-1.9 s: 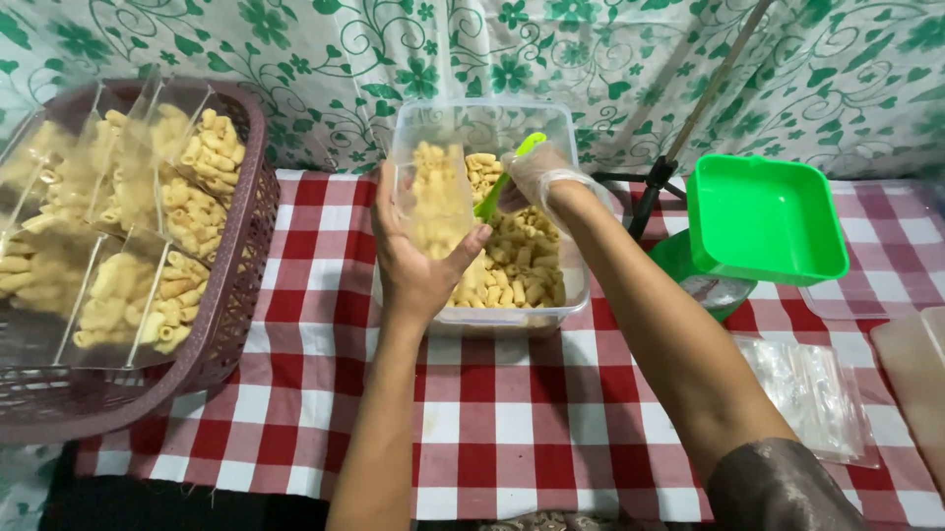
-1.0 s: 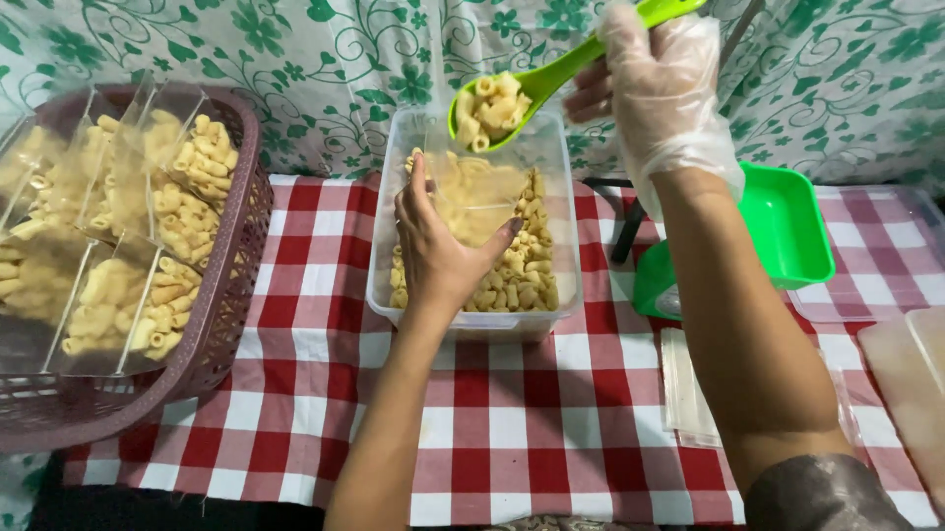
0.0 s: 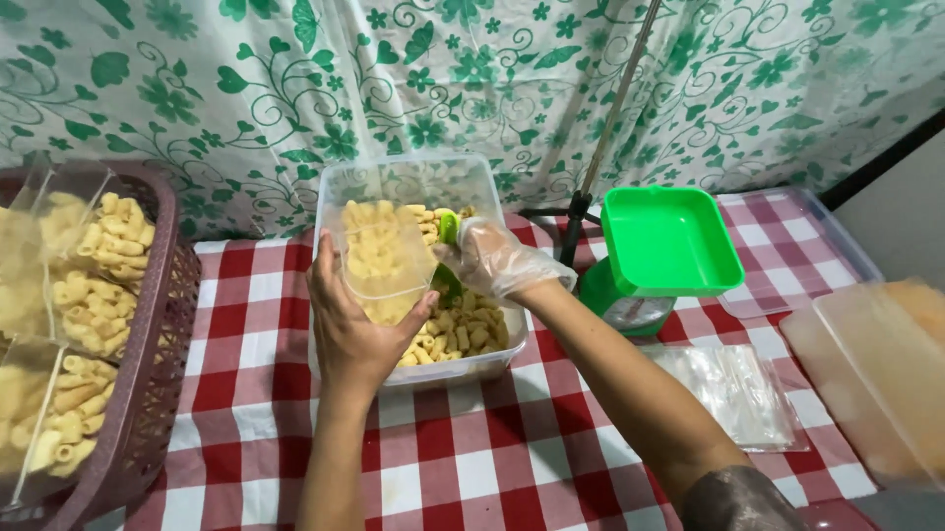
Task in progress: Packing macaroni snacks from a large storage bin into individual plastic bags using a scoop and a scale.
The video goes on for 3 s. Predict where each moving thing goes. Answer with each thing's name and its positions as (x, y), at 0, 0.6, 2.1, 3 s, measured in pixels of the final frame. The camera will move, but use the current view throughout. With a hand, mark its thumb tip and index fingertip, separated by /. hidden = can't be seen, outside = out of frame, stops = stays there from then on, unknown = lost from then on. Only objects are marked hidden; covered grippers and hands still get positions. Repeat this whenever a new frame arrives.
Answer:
lime green plastic scoop: (447, 254) (452, 261) (500, 200) (481, 320)
clear zip bag of macaroni snacks: (384, 257) (352, 269) (384, 267) (396, 263)
left hand: (437, 296)/(319, 235) (417, 288)/(298, 238) (434, 295)/(317, 233) (455, 296)/(333, 232)
right hand: (432, 254)/(455, 258) (446, 237)/(461, 258) (576, 204)/(553, 202) (470, 374)/(484, 281)

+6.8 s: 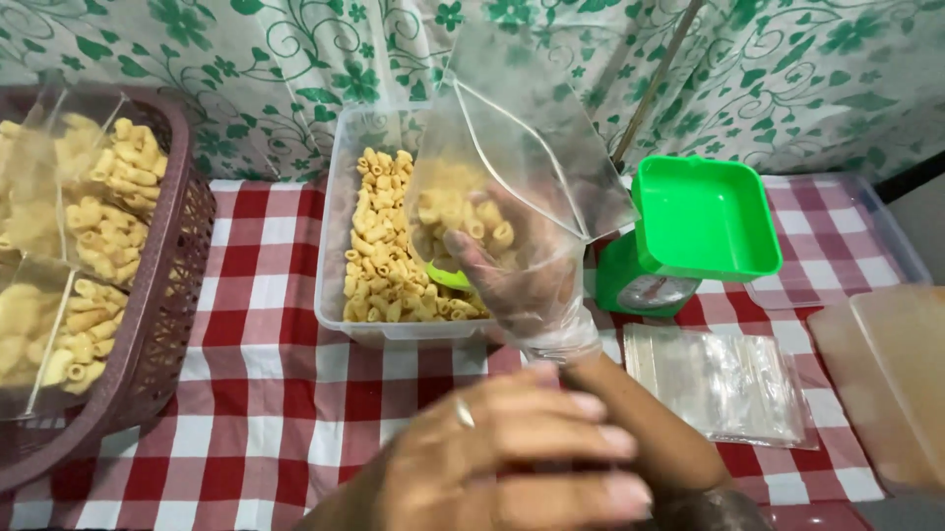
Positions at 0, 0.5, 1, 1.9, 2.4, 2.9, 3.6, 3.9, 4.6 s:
lime green plastic scoop: (455, 280) (460, 276) (463, 274) (451, 222) (429, 190) (449, 215) (484, 198) (508, 152) (503, 59)
clear zip bag of macaroni snacks: (499, 180) (427, 203) (382, 220) (391, 231) (391, 231) (374, 224) (378, 224) (391, 216) (420, 185)
left hand: (542, 518)/(609, 451) (479, 326)/(325, 177) (442, 268)/(289, 173) (448, 291)/(323, 193) (445, 292)/(342, 193) (431, 280)/(319, 186) (439, 282)/(322, 187) (453, 268)/(328, 175) (451, 221)/(357, 131)
right hand: (456, 234)/(484, 196) (418, 265)/(460, 180) (442, 310)/(465, 256) (481, 209)/(487, 226) (431, 198)/(438, 210) (433, 208)/(474, 230) (491, 156)/(488, 198) (548, 105)/(530, 140) (546, 6)/(507, 80)

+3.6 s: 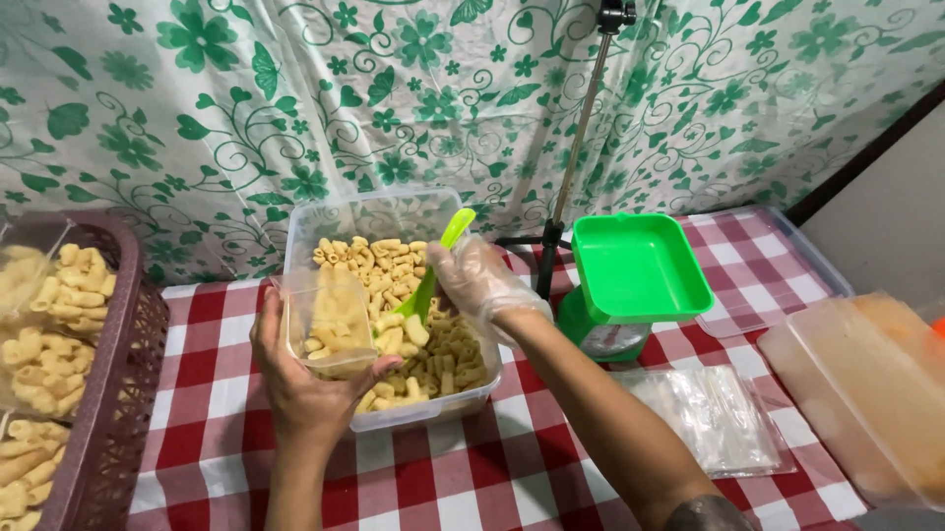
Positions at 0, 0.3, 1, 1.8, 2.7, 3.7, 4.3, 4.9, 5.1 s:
lime green plastic scoop: (430, 280) (446, 237) (420, 170) (401, 283) (408, 290) (392, 212) (401, 262) (398, 300) (400, 308)
clear zip bag of macaroni snacks: (328, 322) (340, 311) (367, 277) (352, 309) (314, 325) (372, 279) (300, 315) (296, 323) (269, 317)
left hand: (394, 368)/(268, 295) (406, 352)/(274, 281) (401, 305)/(300, 236) (407, 351)/(296, 275) (379, 355)/(250, 297) (362, 321)/(305, 247) (367, 346)/(238, 294) (362, 345)/(241, 296) (349, 340)/(210, 293)
right hand: (430, 242)/(434, 279) (475, 192)/(464, 223) (451, 125)/(430, 183) (397, 289)/(423, 292) (405, 259)/(420, 288) (406, 175)/(414, 223) (410, 248)/(416, 265) (393, 281)/(402, 290) (394, 282)/(401, 298)

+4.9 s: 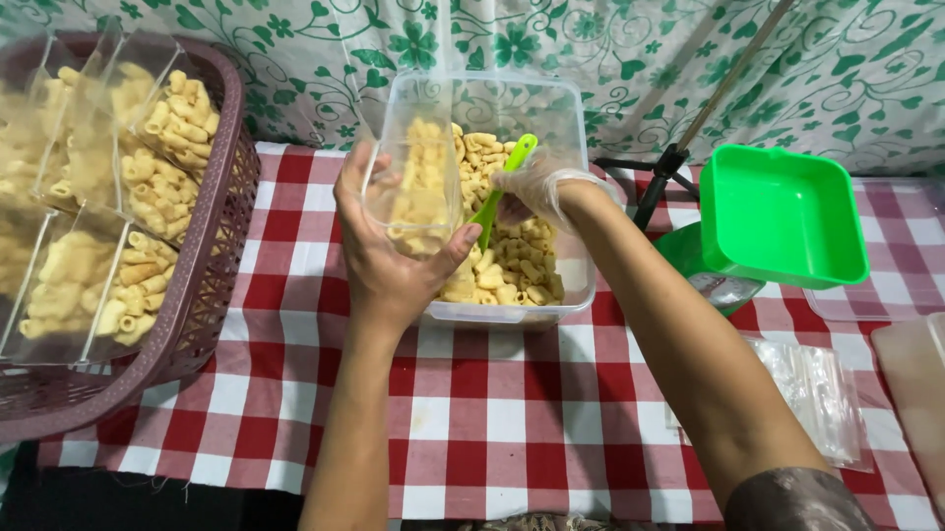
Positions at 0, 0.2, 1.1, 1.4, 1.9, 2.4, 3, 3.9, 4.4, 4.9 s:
lime green plastic scoop: (495, 198) (492, 207) (612, 40) (562, 68) (518, 134) (506, 198) (553, 138) (581, 80) (631, 69) (523, 241)
clear zip bag of macaroni snacks: (411, 189) (392, 173) (472, 172) (491, 162) (446, 176) (453, 183) (445, 178) (481, 180) (466, 170) (453, 89)
left hand: (475, 229)/(359, 147) (470, 218)/(337, 131) (524, 207)/(407, 113) (538, 195)/(432, 116) (506, 211)/(394, 137) (518, 224)/(408, 136) (508, 229)/(389, 138) (516, 202)/(422, 128) (515, 194)/(408, 123) (526, 102)/outside
right hand: (492, 175)/(500, 186) (492, 178)/(495, 196) outside/(677, 16) (590, 29)/(572, 68) (546, 119)/(545, 128) (495, 195)/(516, 212) (585, 99)/(565, 143) (637, 17)/(605, 89) (675, 49)/(654, 54) (524, 227)/(546, 239)

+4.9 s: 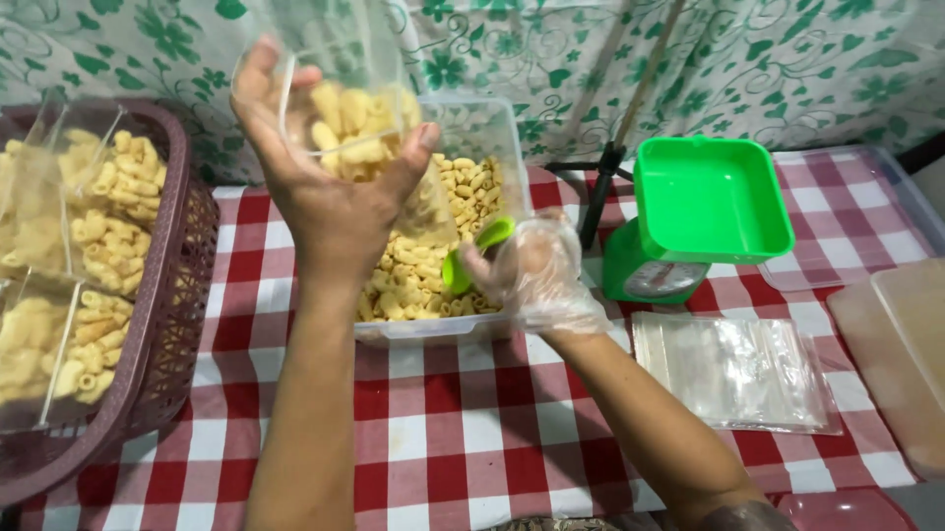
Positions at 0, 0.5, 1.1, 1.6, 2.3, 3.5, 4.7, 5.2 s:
lime green plastic scoop: (472, 254) (503, 325) (484, 279) stops
clear zip bag of macaroni snacks: (351, 125) (690, 56) (790, 127) (757, 140) (743, 126) (531, 375) (499, 397) (507, 386)
left hand: (426, 129)/(260, 51) (805, 28)/outside (854, 145)/(770, 18) (805, 170)/(720, 25) (772, 170)/(709, 37) (553, 408)/(547, 313) (531, 413)/(543, 361) (535, 397)/(546, 358)
right hand: (467, 241)/(492, 250) (490, 341)/(491, 308) (652, 379)/(665, 376) (662, 434)/(664, 440) (671, 404)/(676, 414) (576, 330)/(587, 330) (565, 428)/(528, 380) (555, 421)/(519, 367)

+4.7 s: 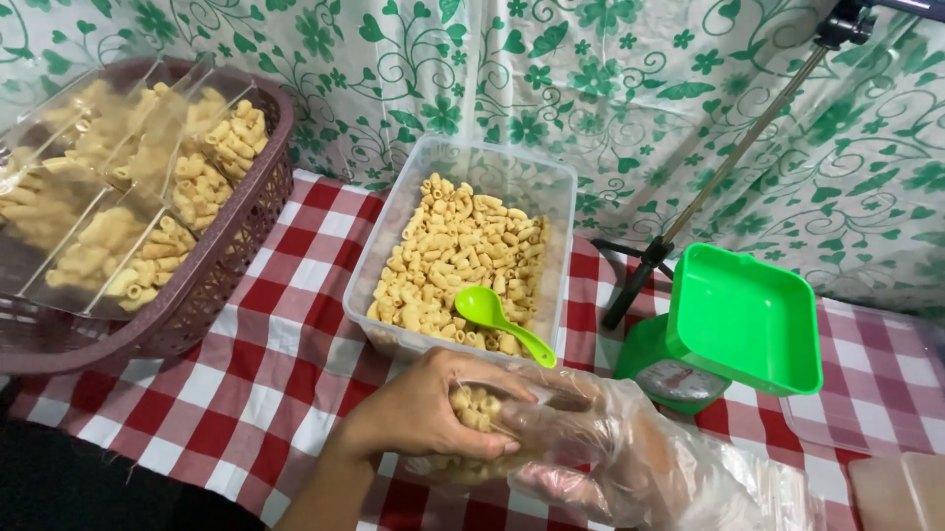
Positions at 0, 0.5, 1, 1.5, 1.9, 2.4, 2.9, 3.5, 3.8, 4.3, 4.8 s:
clear zip bag of macaroni snacks: (481, 425) (492, 420) (494, 410) (510, 403) (513, 404) (514, 394) (508, 398) (506, 399) (506, 400) (512, 399) (529, 401)
left hand: (506, 454)/(533, 409) (515, 443)/(538, 409) (527, 415)/(535, 388) (503, 395)/(507, 364) (496, 397)/(501, 369) (501, 389)/(507, 362) (508, 400)/(516, 371) (518, 391)/(524, 368) (520, 397)/(526, 369) (528, 404)/(539, 377) (525, 399)/(527, 384)
right hand: (534, 474)/(514, 414) (527, 469)/(509, 403) (561, 416)/(545, 402) (561, 396)/(602, 341) (572, 388)/(573, 385) (574, 379)/(619, 365) (574, 405)/(620, 360) (565, 392)/(559, 381) (560, 383)/(557, 390) (558, 394)/(561, 393) (576, 399)/(584, 394)

